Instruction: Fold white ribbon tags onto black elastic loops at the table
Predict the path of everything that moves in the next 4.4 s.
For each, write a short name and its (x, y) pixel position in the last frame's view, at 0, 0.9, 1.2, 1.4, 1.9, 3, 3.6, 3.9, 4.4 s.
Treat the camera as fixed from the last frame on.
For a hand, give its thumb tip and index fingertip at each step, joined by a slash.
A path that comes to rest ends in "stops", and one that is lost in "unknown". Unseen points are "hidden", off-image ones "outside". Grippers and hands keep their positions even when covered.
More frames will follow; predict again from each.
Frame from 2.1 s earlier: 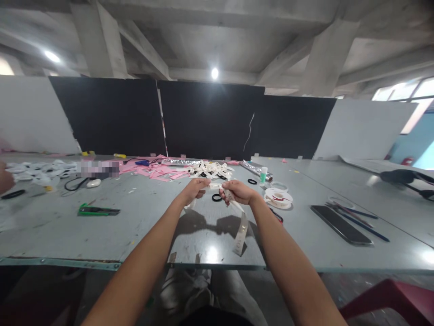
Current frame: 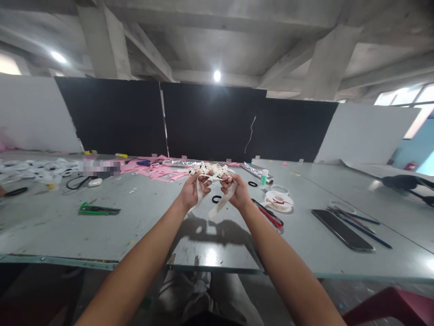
white ribbon tag: (214, 179) (211, 182) (213, 181) (211, 181) (210, 185) (214, 192) (215, 185) (212, 182) (209, 181)
left hand: (201, 170)/(201, 178) (204, 173)/(205, 175) (211, 178)/(208, 179) (211, 178)/(209, 177) (215, 194)/(213, 181) (214, 189)/(210, 184) (212, 182)/(210, 184) (209, 179)/(208, 181) (202, 175)/(201, 179)
right hand: (230, 174)/(230, 180) (216, 178)/(220, 181) (216, 179)/(220, 180) (214, 181)/(216, 179) (214, 185)/(213, 186) (215, 188)/(215, 191) (215, 183)/(216, 184) (217, 182)/(217, 177) (212, 184)/(214, 179)

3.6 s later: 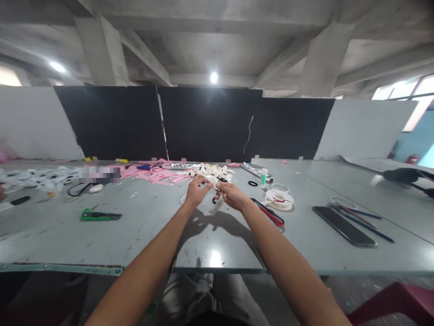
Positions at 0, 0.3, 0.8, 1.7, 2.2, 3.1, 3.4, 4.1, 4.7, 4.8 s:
left hand: (212, 183)/(210, 185) (209, 180)/(207, 183) (202, 176)/(201, 180) (212, 184)/(209, 184) (213, 185)/(213, 180) (216, 189)/(213, 182) (216, 191)/(214, 186) (215, 185)/(213, 185) (215, 185)/(213, 184) (213, 183)/(211, 181)
right hand: (215, 184)/(216, 185) (216, 183)/(216, 178) (212, 185)/(213, 180) (214, 185)/(213, 186) (215, 184)/(216, 179) (222, 180)/(224, 173) (225, 179)/(227, 171) (221, 181)/(223, 173) (214, 186)/(216, 189) (212, 186)/(215, 190)

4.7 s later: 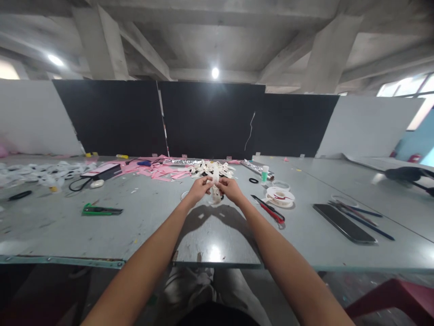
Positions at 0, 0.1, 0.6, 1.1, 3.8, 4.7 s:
right hand: (215, 183)/(217, 186) (213, 183)/(216, 186) (219, 180)/(219, 177) (219, 179)/(218, 182) unknown

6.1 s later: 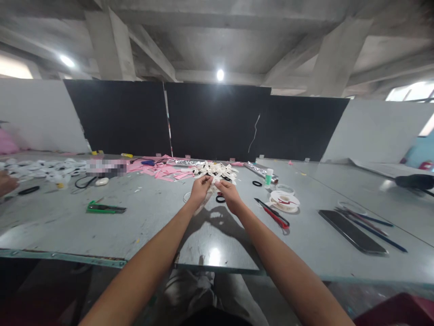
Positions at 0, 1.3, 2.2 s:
right hand: (216, 182)/(213, 185) (223, 179)/(220, 173) (222, 178)/(219, 176)

